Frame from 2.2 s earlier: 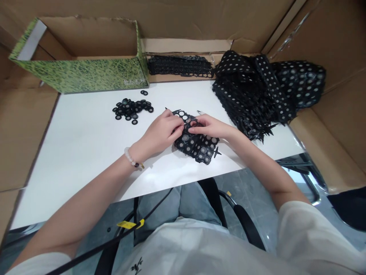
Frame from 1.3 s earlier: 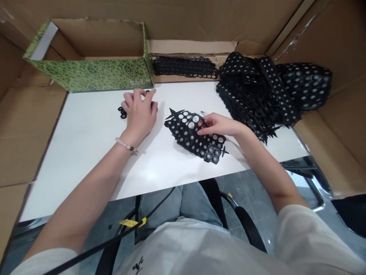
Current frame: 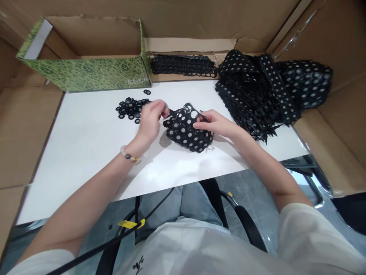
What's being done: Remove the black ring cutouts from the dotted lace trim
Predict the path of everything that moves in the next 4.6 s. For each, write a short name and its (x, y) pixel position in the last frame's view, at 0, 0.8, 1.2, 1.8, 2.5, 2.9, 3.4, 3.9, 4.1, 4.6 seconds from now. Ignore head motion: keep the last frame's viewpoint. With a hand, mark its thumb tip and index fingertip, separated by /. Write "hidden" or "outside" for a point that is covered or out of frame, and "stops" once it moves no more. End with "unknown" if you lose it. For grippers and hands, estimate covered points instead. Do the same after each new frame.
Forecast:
left hand: (161, 101)/(160, 114) (181, 121)/(181, 126) (192, 129)/(184, 136) (146, 93)/(145, 102) (186, 123)/(175, 132) (155, 95)/(158, 111) (189, 128)/(179, 132) (178, 117)/(172, 128) (166, 109)/(165, 120) (190, 129)/(180, 135)
right hand: (191, 129)/(201, 128) (189, 125)/(196, 125) (189, 130)/(192, 132) (190, 129)/(197, 126) (189, 132)/(191, 130) (190, 128)/(199, 126) (188, 129)/(193, 129) (191, 136)/(191, 133) (191, 135)/(189, 131) (189, 130)/(189, 128)

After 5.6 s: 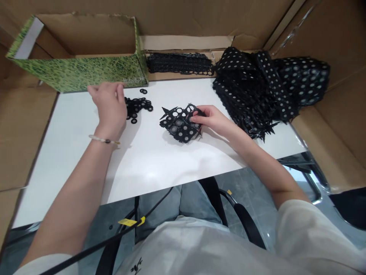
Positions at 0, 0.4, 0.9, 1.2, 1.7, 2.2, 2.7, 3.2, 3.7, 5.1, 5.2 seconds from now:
black dotted lace strip: (181, 125) (181, 125) (183, 125) (180, 124) (182, 125) (182, 126) (194, 124) (191, 108) (146, 142) (135, 144) (133, 143)
right hand: (188, 122)/(195, 119) (186, 123)/(192, 122) (186, 128)/(188, 126) (188, 123)/(191, 121) (186, 121)/(193, 122) (185, 124)/(190, 125) (214, 93)/(211, 102) (231, 53)/(223, 84) (198, 113)/(195, 110) (192, 128)/(192, 128) (191, 128)/(193, 129)

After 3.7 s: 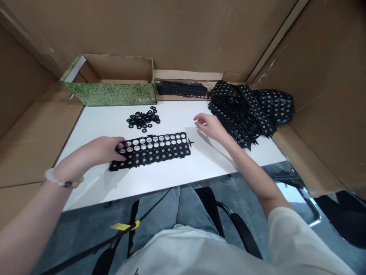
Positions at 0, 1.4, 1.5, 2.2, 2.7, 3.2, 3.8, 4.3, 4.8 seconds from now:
black dotted lace strip: (152, 150) (144, 149) (142, 149) (145, 146) (147, 147) (149, 147) (156, 157) (156, 157) (161, 154)
white craft knife: hidden (210, 136) (210, 135) (208, 134) (208, 130) (207, 132) (208, 128) (205, 133) (210, 127)
left hand: (127, 158)/(128, 147) (185, 142)/(181, 143) (185, 141)/(181, 142) (183, 141)/(179, 141) (186, 140)/(181, 140) (185, 140)/(181, 140) (183, 141)/(177, 142) (185, 141)/(181, 141) (180, 144)/(175, 143)
right hand: (197, 126)/(195, 123) (193, 137)/(192, 138) (192, 137)/(193, 138) (190, 135)/(191, 137) (189, 135)/(191, 136) (188, 134)/(190, 136) (188, 136)/(192, 137) (186, 136)/(189, 138) (190, 133)/(193, 135)

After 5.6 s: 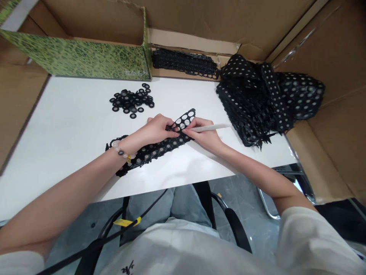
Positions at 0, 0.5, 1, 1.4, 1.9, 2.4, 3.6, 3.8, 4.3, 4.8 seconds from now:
black dotted lace strip: (153, 148) (156, 146) (160, 147) (161, 146) (161, 145) (163, 145) (165, 143) (165, 143) (168, 141) (171, 135)
white craft knife: (207, 128) (205, 130) (208, 129) (206, 129) (206, 129) (207, 128) (208, 128) (208, 128) (206, 130) (199, 127)

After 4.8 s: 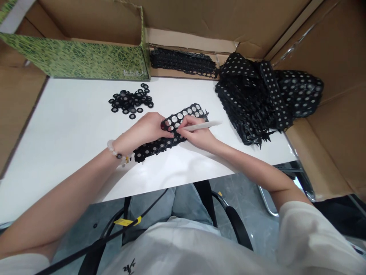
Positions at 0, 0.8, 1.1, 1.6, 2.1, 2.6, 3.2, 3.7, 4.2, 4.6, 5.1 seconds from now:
black dotted lace strip: (170, 134) (171, 135) (170, 133) (169, 135) (170, 134) (170, 133) (173, 131) (174, 131) (181, 128) stops
white craft knife: (199, 127) (198, 129) (202, 122) (194, 129) (193, 130) (194, 128) (192, 132) (192, 132) (196, 128) (195, 129) (192, 132)
left hand: (174, 137)/(167, 134) (175, 136)/(168, 134) (165, 140)/(155, 134) (167, 140)/(159, 139) (168, 137)/(161, 137) (161, 142)/(155, 138) (164, 141)/(158, 140) (165, 140)/(160, 140) (167, 140)/(159, 141) stops
right hand: (178, 131)/(185, 133) (177, 131)/(183, 134) (177, 130)/(183, 132) (172, 133)/(178, 136) (172, 133)/(178, 135) (172, 133)/(179, 135) (169, 136)/(175, 138) (169, 135)/(175, 137) (173, 133)/(180, 135) (171, 134)/(178, 137) (170, 134)/(177, 136)

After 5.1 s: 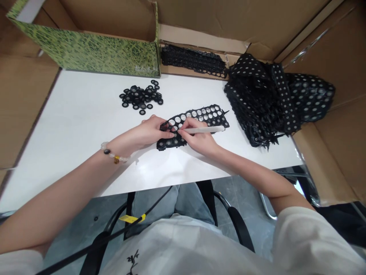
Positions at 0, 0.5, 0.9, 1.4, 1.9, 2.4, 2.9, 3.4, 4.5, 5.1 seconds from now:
white craft knife: (201, 130) (206, 125) (216, 126) (205, 128) (203, 129) (191, 129) (191, 130) (189, 133) (192, 133) (188, 137)
left hand: (177, 136)/(169, 137) (169, 139)/(158, 138) (174, 136)/(164, 136) (175, 134)/(169, 133) (176, 134)/(168, 135) (161, 137)/(150, 137) (162, 135)/(153, 136) (162, 135)/(150, 136) (162, 141)/(151, 141) (162, 141)/(156, 140)
right hand: (179, 131)/(185, 134) (182, 130)/(188, 132) (185, 125)/(192, 128) (180, 130)/(186, 131) (179, 129)/(186, 132) (169, 133)/(172, 134) (169, 132)/(172, 134) (168, 132)/(171, 134) (171, 138)/(174, 140) (168, 137)/(172, 140)

